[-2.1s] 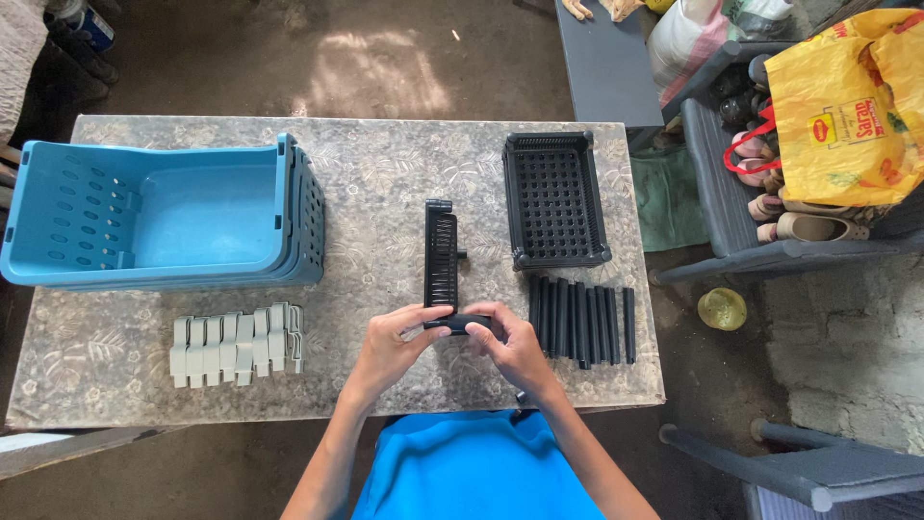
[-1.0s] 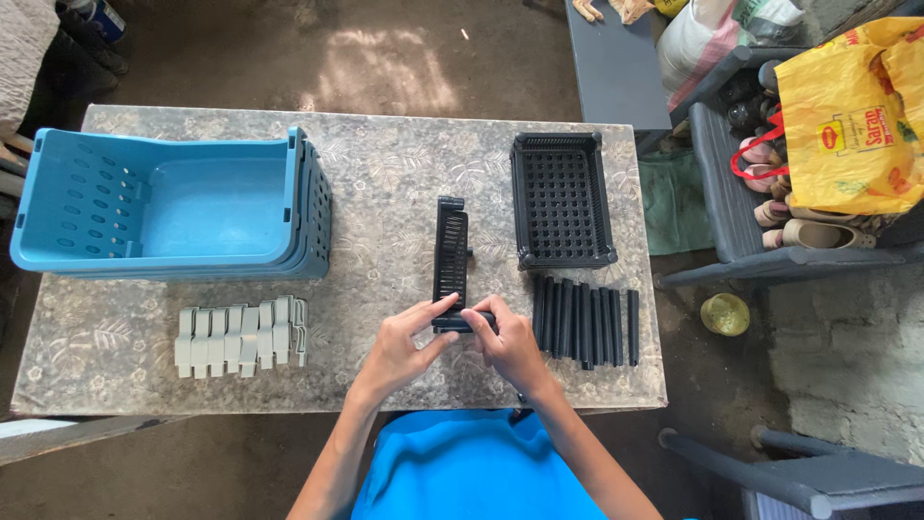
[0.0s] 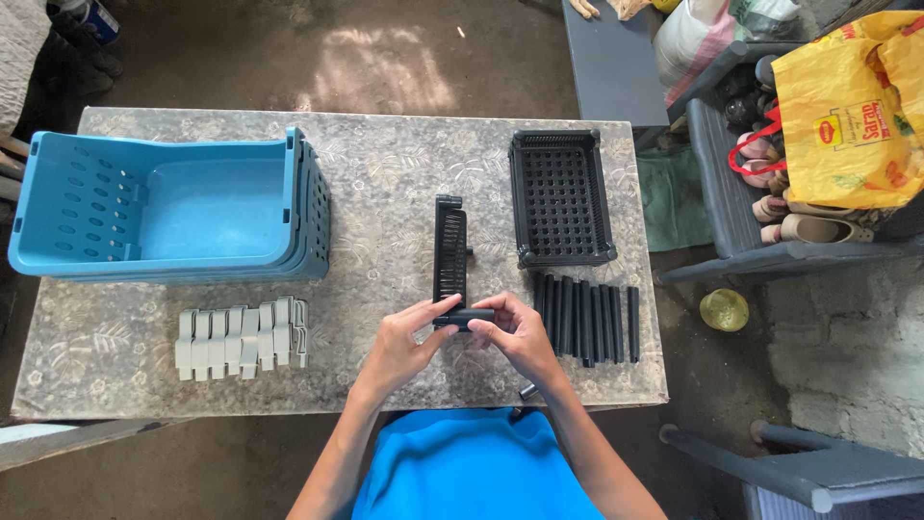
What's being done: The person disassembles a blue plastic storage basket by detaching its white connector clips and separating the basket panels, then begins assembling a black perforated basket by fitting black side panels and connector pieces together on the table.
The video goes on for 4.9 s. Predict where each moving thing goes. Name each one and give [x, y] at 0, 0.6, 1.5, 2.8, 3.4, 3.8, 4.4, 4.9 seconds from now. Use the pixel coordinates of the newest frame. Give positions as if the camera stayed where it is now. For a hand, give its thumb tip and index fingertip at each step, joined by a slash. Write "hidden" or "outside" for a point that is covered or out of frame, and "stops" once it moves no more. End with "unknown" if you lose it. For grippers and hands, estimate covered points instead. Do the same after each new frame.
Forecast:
left hand: [455, 332]/[459, 292] [453, 334]/[456, 301] [447, 331]/[447, 311] [456, 325]/[453, 310] [460, 326]/[457, 308] [459, 323]/[458, 301] [456, 325]/[453, 294] [541, 393]/[549, 385]
right hand: [474, 324]/[476, 310] [472, 331]/[473, 302] [468, 326]/[470, 311] [482, 330]/[482, 305] [478, 324]/[476, 305] [476, 321]/[479, 307] [475, 309]/[478, 309] [550, 323]/[542, 321]

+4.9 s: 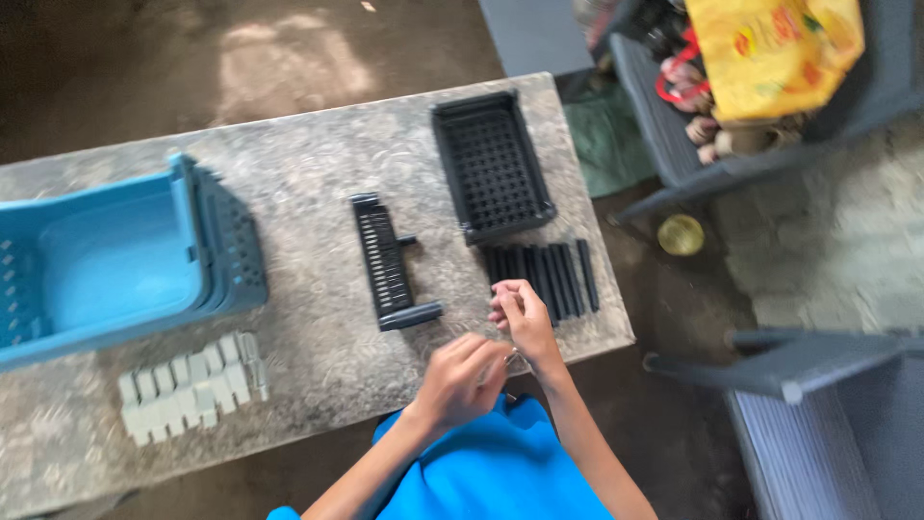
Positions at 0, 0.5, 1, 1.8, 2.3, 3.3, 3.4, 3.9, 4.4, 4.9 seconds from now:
short black plastic leg: [505, 358] [519, 354] [517, 267] [414, 196] [404, 175] [389, 179] [389, 180] [399, 168] [406, 176] [384, 176]
left hand: [499, 363]/[504, 354] [524, 367]/[512, 349] [509, 295]/[500, 258] [407, 216]/[398, 193] [372, 194]/[346, 162] [373, 199]/[364, 171] [374, 196]/[363, 172] [379, 193]/[362, 171] [378, 189]/[361, 163] [372, 187]/[362, 171]
right hand: [500, 290]/[494, 290] [516, 347]/[519, 345] [541, 257]/[534, 255] [421, 213]/[426, 178] [409, 186]/[398, 163] [391, 186]/[379, 171] [390, 189]/[379, 170] [397, 169]/[407, 158] [407, 183]/[407, 163] [391, 187]/[383, 162]

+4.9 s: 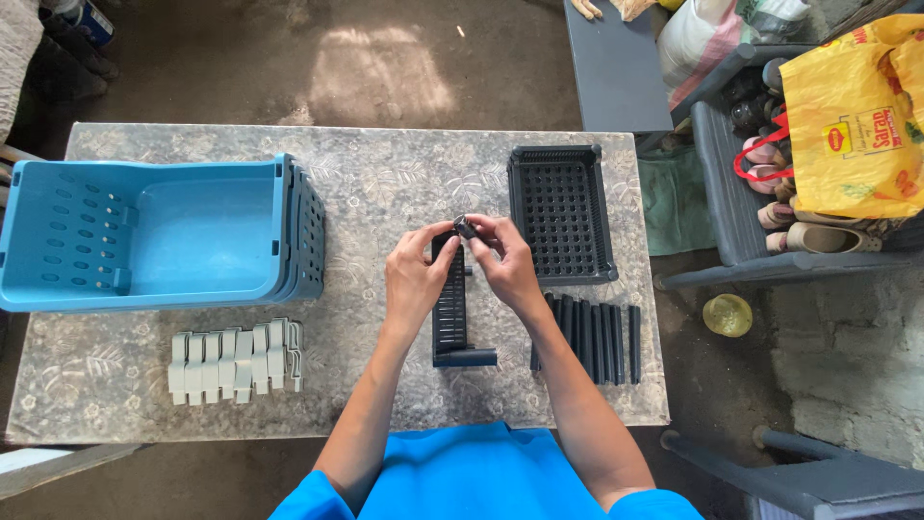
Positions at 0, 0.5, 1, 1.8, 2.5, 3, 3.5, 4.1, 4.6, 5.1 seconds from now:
black perforated basket tray: [450, 300] [452, 298] [451, 300] [449, 300] [450, 306] [453, 306] [455, 308] [465, 304] [459, 315] [432, 327]
short black plastic leg: [478, 358] [478, 358] [478, 358] [478, 358] [478, 358] [478, 358] [480, 371] [495, 367] [532, 370] hidden
short black plastic leg: [468, 230] [474, 235] [477, 236] [472, 236] [479, 245] [484, 248] [483, 248] [493, 246] [521, 254] hidden
left hand: [455, 239]/[448, 220] [453, 240]/[451, 219] [448, 237]/[449, 221] [439, 242]/[435, 216] [441, 254]/[438, 232] [404, 257]/[422, 245] [444, 303]/[434, 304] [452, 305]/[433, 300] [422, 304]/[407, 296] [364, 325]/[348, 317]
right hand: [471, 240]/[469, 215] [481, 244]/[468, 224] [470, 245]/[474, 224] [467, 233]/[467, 229] [476, 246]/[472, 241] [496, 262]/[498, 245] [484, 304]/[473, 282] [472, 318]/[481, 274] [513, 323]/[495, 289] [508, 302]/[488, 306]

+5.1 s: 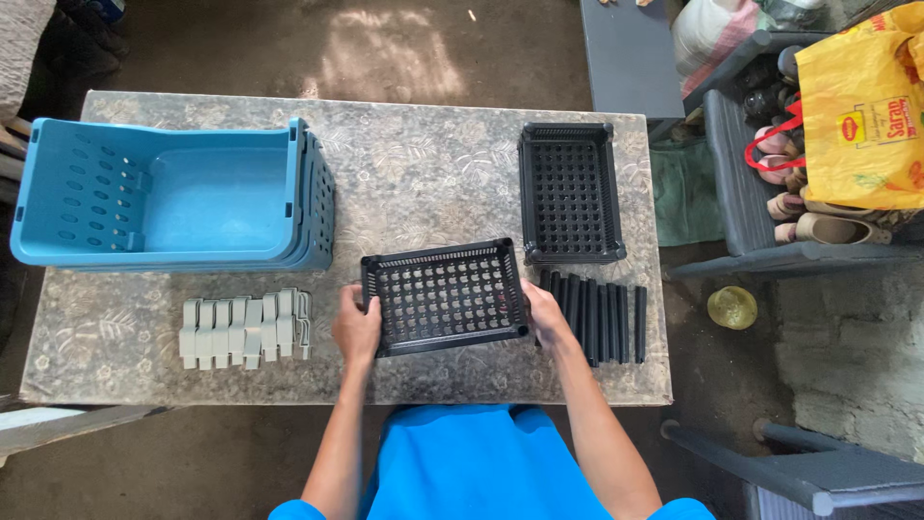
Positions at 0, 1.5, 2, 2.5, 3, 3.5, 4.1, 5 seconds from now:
long black plastic tube: hidden hidden [584, 308] [554, 298] [407, 275] [370, 222] [370, 229] [369, 232]
left hand: [377, 292]/[361, 284] [595, 330]/[578, 304] [598, 314]/[578, 298] [564, 284]/[545, 270] [404, 257]/[408, 254] [370, 245]/[362, 223] [369, 240]/[364, 224] [372, 244]/[366, 229]
right hand: [520, 274]/[499, 278] [591, 340]/[588, 330] [591, 318]/[594, 315] [553, 304]/[555, 288] [417, 283]/[399, 258] [368, 219]/[362, 208] [364, 236]/[349, 218] [353, 238]/[353, 221]

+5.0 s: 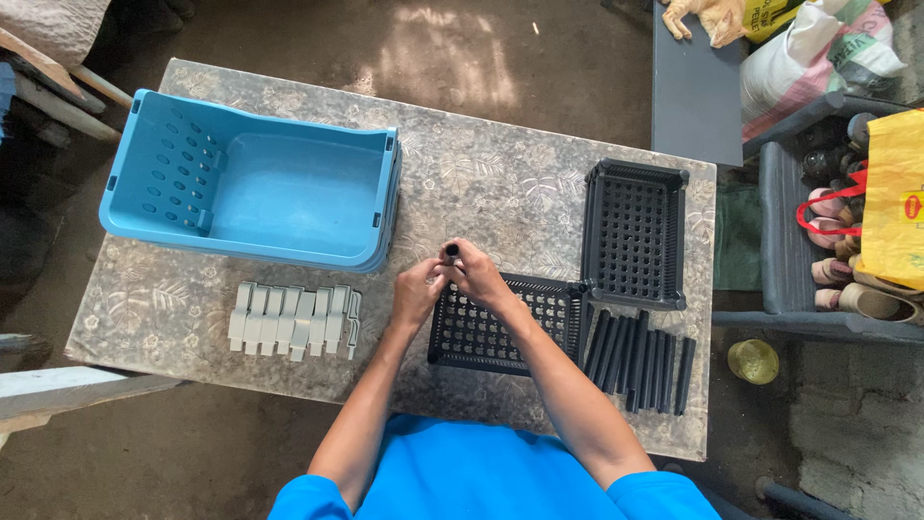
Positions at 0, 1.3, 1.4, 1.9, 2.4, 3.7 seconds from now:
black perforated basket tray: [507, 324] [505, 325] [505, 328] [497, 335] [509, 329] [518, 341]
long black plastic tube: [449, 259] [444, 263] [444, 263] [444, 265] [445, 267] [449, 281]
left hand: [452, 272]/[447, 256] [456, 265]/[452, 256] [454, 264]/[450, 256] [450, 266]/[451, 259] [453, 266]/[450, 260] [657, 359]/[626, 314]
right hand: [436, 264]/[439, 247] [440, 269]/[445, 255] [440, 269]/[447, 254] [434, 272]/[448, 256] [443, 271]/[446, 258] [613, 341]/[618, 334]

